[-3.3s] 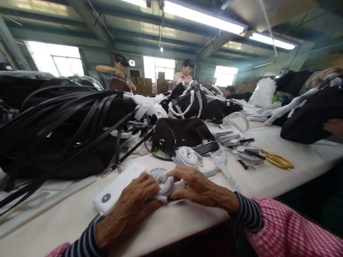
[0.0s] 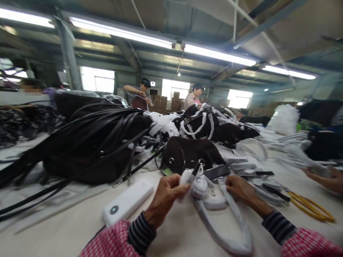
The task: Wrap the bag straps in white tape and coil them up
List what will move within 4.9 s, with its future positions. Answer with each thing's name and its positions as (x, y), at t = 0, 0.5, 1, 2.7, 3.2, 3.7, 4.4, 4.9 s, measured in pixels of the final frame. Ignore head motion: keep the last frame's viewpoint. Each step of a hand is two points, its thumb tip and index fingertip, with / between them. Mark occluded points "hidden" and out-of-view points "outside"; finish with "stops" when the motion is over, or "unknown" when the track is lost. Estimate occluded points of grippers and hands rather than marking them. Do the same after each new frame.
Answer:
coiled white-wrapped strap: (187, 182) (195, 190) (198, 201) (200, 202) (189, 196) (185, 189) (178, 176) (179, 176)
small black handbag: (192, 156) (192, 156) (192, 156) (195, 147) (197, 147) (199, 154) stops
left hand: (189, 184)/(187, 191) (198, 209)/(188, 206) (206, 207)/(196, 216) (209, 212)/(196, 219) (204, 208)/(202, 214) unknown
right hand: (227, 186)/(228, 189) (226, 167)/(226, 170) (173, 166)/(171, 150) (185, 163)/(186, 165) (177, 162)/(179, 158) (172, 154)/(170, 153) (218, 178)/(214, 174) (215, 203)/(212, 193)

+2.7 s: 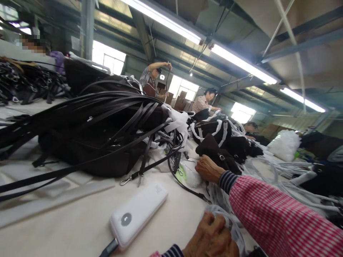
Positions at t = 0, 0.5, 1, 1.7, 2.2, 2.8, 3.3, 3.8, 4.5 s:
coiled white-wrapped strap: (224, 225) (212, 215) (211, 206) (210, 192) (210, 191) (210, 191) (218, 196) (212, 201) (221, 233)
small black handbag: (220, 157) (219, 157) (237, 170) stops
short white tape strip: hidden hidden hidden hidden (225, 219) (232, 202) (224, 209) (213, 196) outside
left hand: (233, 239)/(223, 247) (233, 236)/(229, 242) unknown
right hand: (200, 171)/(201, 174) (188, 166)/(190, 162) (191, 159)/(188, 157) (253, 203)/(247, 196) (237, 228)/(233, 215) (238, 214)/(248, 232) (227, 218)/(229, 241) (213, 210)/(213, 215) outside

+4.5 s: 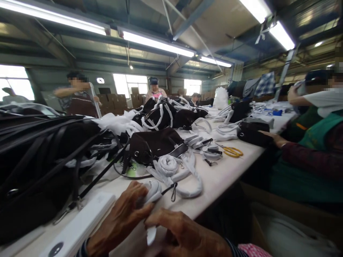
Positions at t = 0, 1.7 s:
coiled white-wrapped strap: (148, 194) (143, 206)
short white tape strip: (151, 231) (146, 208)
left hand: (147, 208)/(148, 206) (144, 196)/(138, 204)
right hand: (163, 254)/(146, 225) (144, 199)/(144, 209)

